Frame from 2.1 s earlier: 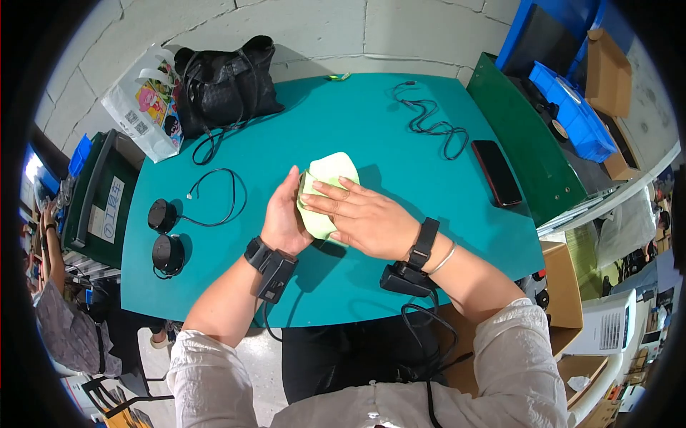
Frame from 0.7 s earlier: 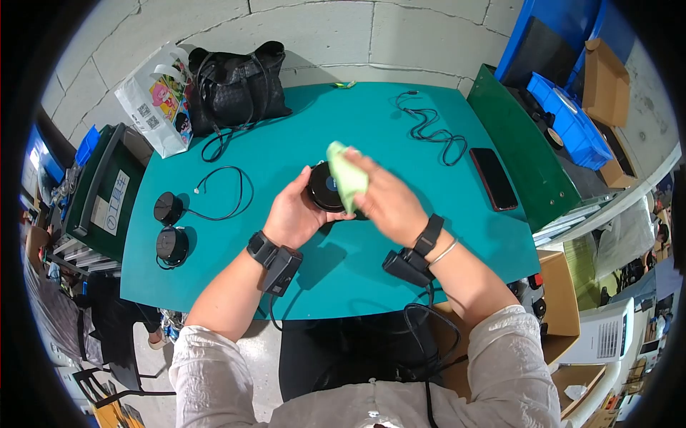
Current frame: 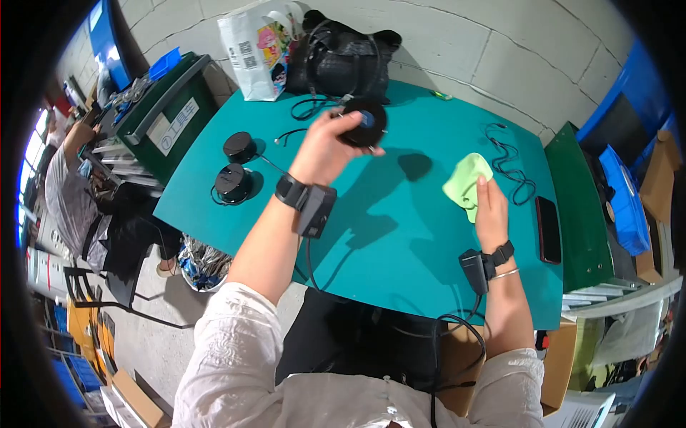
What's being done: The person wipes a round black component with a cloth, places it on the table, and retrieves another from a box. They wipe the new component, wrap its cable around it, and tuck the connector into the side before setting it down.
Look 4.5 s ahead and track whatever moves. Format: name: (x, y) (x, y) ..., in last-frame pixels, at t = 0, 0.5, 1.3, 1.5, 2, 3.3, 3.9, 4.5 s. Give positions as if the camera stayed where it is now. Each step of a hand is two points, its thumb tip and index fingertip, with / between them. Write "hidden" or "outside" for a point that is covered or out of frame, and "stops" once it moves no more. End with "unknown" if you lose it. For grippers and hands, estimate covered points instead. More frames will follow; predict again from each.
light green cloth: (466, 182) (456, 184) (429, 191) (433, 200) (445, 215) (425, 204) (430, 219) (430, 219)
round black component with cable: (362, 122) (276, 120) stops
round black component with cable: hidden hidden hidden hidden hidden (508, 374) (580, 345) (430, 176)
left hand: (355, 113)/(361, 107) (274, 109)/(264, 116) (437, 169)/(440, 174) (430, 187)/(436, 180) (433, 203)/(437, 181) (413, 184)/(412, 168) (420, 185)/(428, 167) (427, 177)/(427, 155)
right hand: (482, 176)/(473, 181) (468, 180)/(461, 188) (423, 209)/(427, 182) (429, 215)/(435, 188) (574, 347)/(581, 344) (499, 370)/(510, 380) (566, 346)/(596, 343) (428, 200)/(446, 146)

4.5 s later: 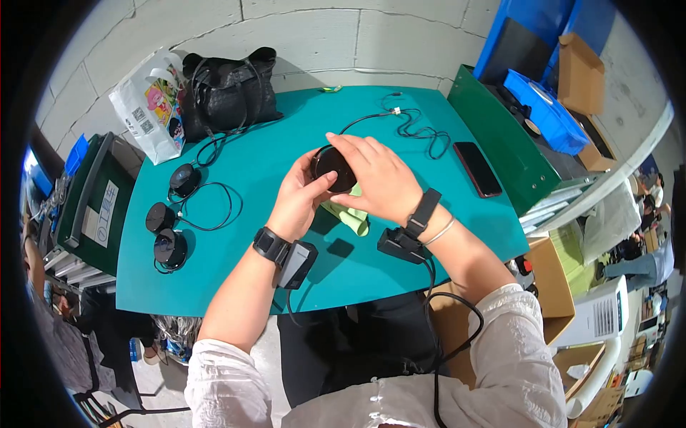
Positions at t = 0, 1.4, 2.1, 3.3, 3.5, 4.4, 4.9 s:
light green cloth: (352, 215) (329, 169) (359, 162) (366, 146) (391, 129) (352, 163) (328, 172)
round black component with cable: (333, 169) (318, 155) (327, 162) (337, 168) (338, 170) (329, 169) (315, 160)
left hand: (331, 170)/(326, 150) (304, 161)/(324, 157) (298, 155)/(326, 152) (310, 159)/(337, 160) (311, 160)/(337, 160) (307, 162)/(331, 162) (299, 161)/(322, 159)
right hand: (341, 191)/(335, 135) (335, 204)/(323, 172) (369, 160)/(363, 160) (384, 147)/(374, 151) (407, 134)/(393, 131) (363, 170)/(358, 157) (343, 198)/(332, 175)

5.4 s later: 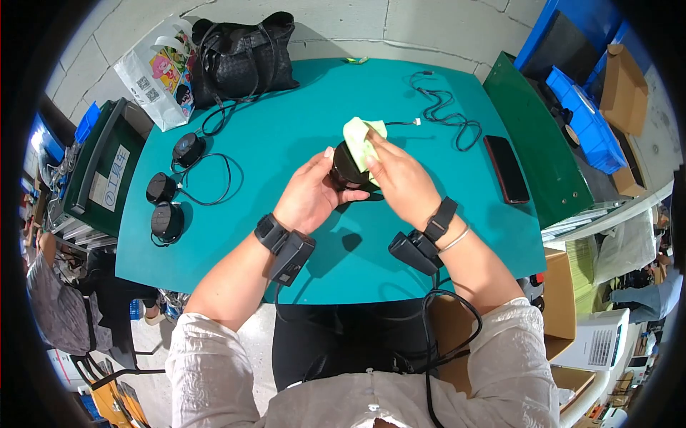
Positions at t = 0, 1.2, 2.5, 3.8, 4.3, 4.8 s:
light green cloth: (362, 141) (352, 138) (336, 164) (342, 177) (346, 158) (390, 134)
round black component with cable: (347, 166) (331, 153) (329, 135) hidden (347, 183) (336, 147)
left hand: (330, 149)/(354, 151) (310, 143)/(338, 134) (306, 143)/(329, 132) (321, 154)/(342, 146) (328, 156)/(347, 143) (303, 139)/(330, 136)
right hand: (370, 161)/(369, 137) (364, 163)/(364, 143) (343, 198)/(330, 163) (342, 197)/(329, 158) (354, 174)/(363, 127) (415, 127)/(392, 129)

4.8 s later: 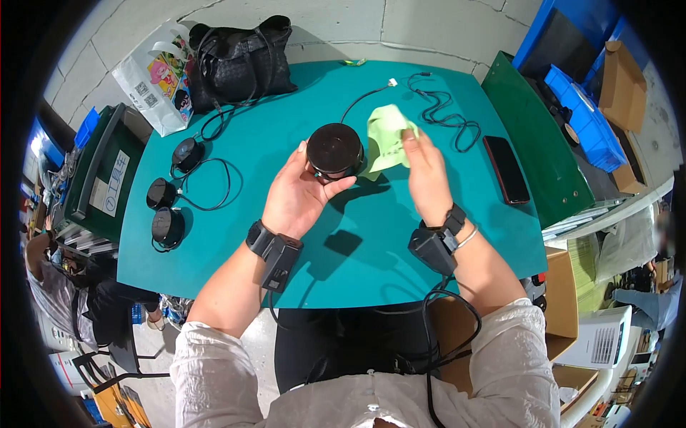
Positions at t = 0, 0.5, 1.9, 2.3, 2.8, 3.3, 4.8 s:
light green cloth: (388, 137) (338, 161) (344, 156) (349, 145) (361, 144) (347, 170) (371, 148)
round black component with cable: (334, 151) hidden hidden (349, 172) (326, 144) hidden (226, 140)
left hand: (300, 143)/(328, 139) (310, 153)/(332, 143) (320, 164)/(338, 151) (320, 159)/(337, 142) (301, 147)/(318, 130) (332, 169)/(347, 157) (236, 146)/(217, 139)
right hand: (412, 129)/(390, 132) (342, 198)/(329, 161) (345, 191)/(333, 153) (372, 156)/(368, 127) (354, 180)/(345, 138) (349, 186)/(338, 149) (398, 137)/(386, 140)

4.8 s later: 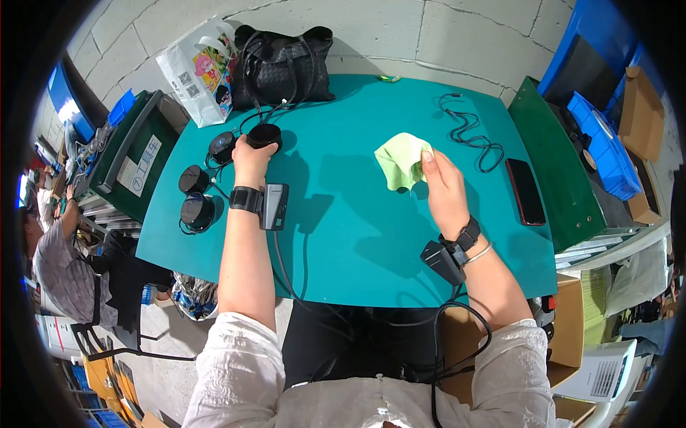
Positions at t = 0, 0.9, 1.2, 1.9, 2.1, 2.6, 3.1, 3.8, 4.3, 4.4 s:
light green cloth: (402, 159) (402, 165) (394, 186) (386, 176) (383, 177) (381, 187) (386, 182) (522, 274) (597, 377) (589, 364)
left hand: (273, 145)/(255, 137) (341, 146)/(330, 121) (390, 195)/(391, 157) (365, 166)/(375, 165) (352, 153)/(370, 149) (343, 152)/(364, 151) (353, 148)/(382, 147) (363, 155)/(395, 168) (354, 154)/(377, 158) (355, 156)/(375, 157)
right hand: (427, 152)/(416, 154) (424, 150)/(414, 162) (409, 158)/(396, 172) (414, 160)/(405, 151) (415, 162)/(408, 156) (412, 160)/(401, 157) (418, 147)/(388, 175) (552, 273)/(542, 259) (595, 382)/(607, 373) (583, 372)/(594, 364)

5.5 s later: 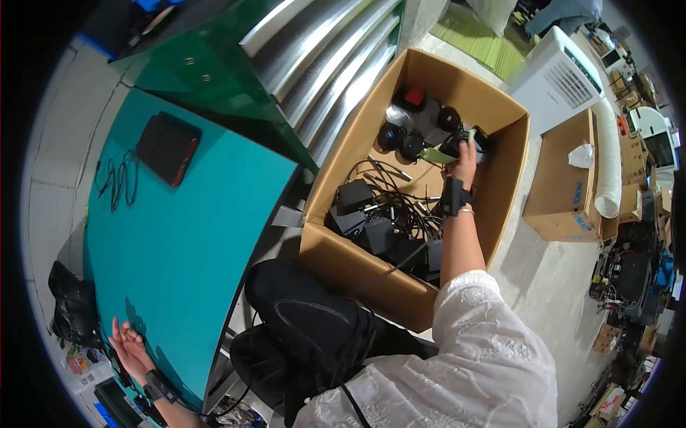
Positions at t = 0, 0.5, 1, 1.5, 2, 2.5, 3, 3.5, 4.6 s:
light green cloth: (439, 155) (305, 221) hidden (95, 320) (89, 290) stops
round black component with cable: (458, 142) hidden (77, 337) (113, 315) (119, 319) (111, 318) (102, 302) (119, 315) (117, 321)
left hand: (110, 339)/(113, 317) (114, 349)/(113, 325) (85, 383)/(66, 341) (98, 336)/(94, 313) (100, 342)/(97, 317) (94, 346)/(91, 323) (97, 340)/(96, 314) (99, 338)/(97, 316) (99, 343)/(96, 322)

